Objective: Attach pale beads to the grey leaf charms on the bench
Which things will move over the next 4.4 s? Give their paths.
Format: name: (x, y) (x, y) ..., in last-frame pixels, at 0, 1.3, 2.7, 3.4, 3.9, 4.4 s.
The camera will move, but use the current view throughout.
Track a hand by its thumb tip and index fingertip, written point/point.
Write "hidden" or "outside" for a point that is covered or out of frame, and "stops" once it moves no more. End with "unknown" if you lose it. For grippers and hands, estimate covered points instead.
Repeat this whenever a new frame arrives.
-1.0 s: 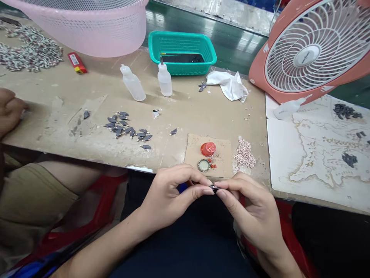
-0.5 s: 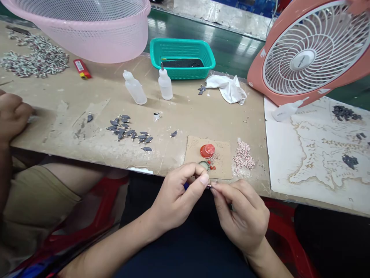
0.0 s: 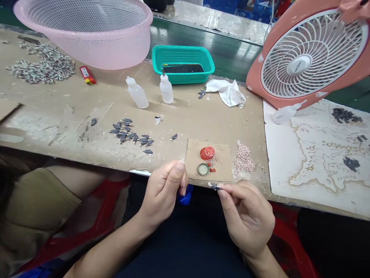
grey leaf charm: (214, 187) (223, 188) (216, 186) (213, 195) (218, 202) (212, 198)
left hand: (182, 162)/(183, 189) (194, 160)/(189, 189) (216, 186)/(213, 173) (217, 200)/(206, 201) (215, 212)/(198, 223) (215, 206)/(193, 200)
right hand: (223, 192)/(220, 188) (229, 191)/(231, 188) (222, 191)/(220, 187) (215, 189)/(214, 196) (224, 206)/(225, 204) (220, 202)/(219, 201)

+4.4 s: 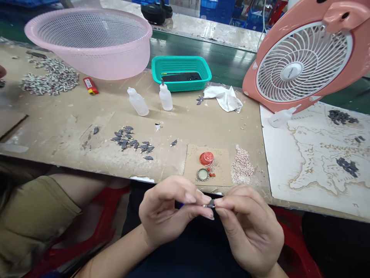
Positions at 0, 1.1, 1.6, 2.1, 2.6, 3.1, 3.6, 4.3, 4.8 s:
clear squeeze glue bottle with white nozzle: (138, 102) (138, 102) (138, 102) (158, 126) (180, 154) (181, 154) (182, 154) (183, 153) (169, 139)
left hand: (214, 212)/(192, 207) (154, 154)/(157, 146) (126, 128)/(134, 128) unknown

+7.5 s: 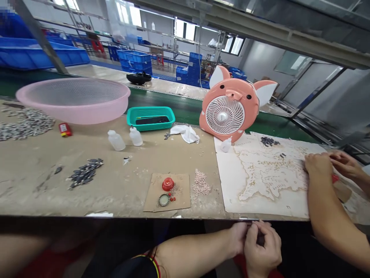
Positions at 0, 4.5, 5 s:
handful of grey leaf charms: (259, 236) (133, 193) (133, 193)
left hand: (266, 216)/(272, 218) (163, 260)/(167, 261) (172, 258)/(170, 255)

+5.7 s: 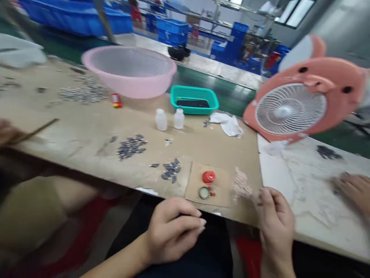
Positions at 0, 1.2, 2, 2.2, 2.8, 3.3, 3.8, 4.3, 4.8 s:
small pale bead: hidden (228, 213) (219, 215) (219, 212) (224, 199) (221, 180) (216, 177) stops
left hand: (199, 224)/(206, 225) (226, 211)/(225, 222) (221, 207)/(217, 223) (218, 206)/(217, 219) (161, 170)/(161, 168) (156, 165)/(156, 165) (156, 165)/(153, 157) stops
right hand: (265, 193)/(261, 195) (239, 218)/(239, 214) (223, 218)/(221, 214) (224, 217)/(221, 215) (227, 203)/(225, 203) (224, 181)/(222, 183) (221, 178)/(220, 179) stops

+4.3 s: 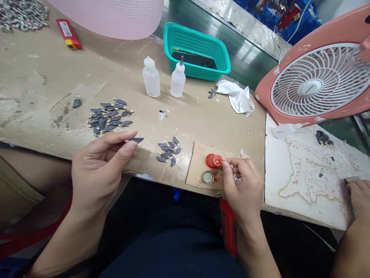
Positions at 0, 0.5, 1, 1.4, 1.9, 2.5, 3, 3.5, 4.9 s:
grey leaf charm: (137, 140) (141, 141) (164, 162) (222, 202) (225, 211) (223, 211) (223, 209) (218, 210) (154, 144)
small pale bead: (220, 162) (220, 162) (237, 169) (240, 203) (229, 206) (225, 206) (225, 205) hidden hidden
left hand: (139, 143)/(133, 134) (143, 144)/(135, 138) (158, 163)/(157, 157) (215, 206)/(223, 202) (220, 215)/(233, 215) (220, 215)/(232, 213) (222, 214)/(233, 216) (212, 208)/(223, 193) (154, 150)/(155, 144)
right hand: (226, 164)/(224, 164) (225, 163)/(224, 164) (241, 168)/(236, 171) (243, 202)/(239, 206) (234, 211)/(231, 211) (230, 211)/(228, 212) (228, 209)/(227, 210) (223, 209)/(219, 212) (259, 177)/(259, 171)

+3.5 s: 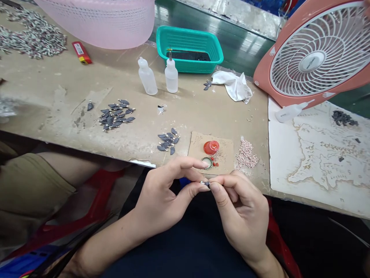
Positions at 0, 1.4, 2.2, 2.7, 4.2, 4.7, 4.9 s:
grey leaf charm: (206, 185) (151, 134) (149, 134) stops
small pale bead: hidden hidden hidden (269, 161) (225, 178) (218, 178) (229, 162)
left hand: (203, 185)/(207, 166) (151, 139)/(153, 134) (164, 142)/(165, 135) (186, 150)/(191, 144) (226, 175)/(224, 185) (214, 175)/(212, 183) (175, 150)/(175, 147)
right hand: (212, 185)/(208, 187) (260, 161)/(261, 157) (257, 161)/(254, 160) (275, 162)/(267, 162) (228, 182)/(230, 180) (225, 181)/(222, 180) (232, 164)/(229, 165)

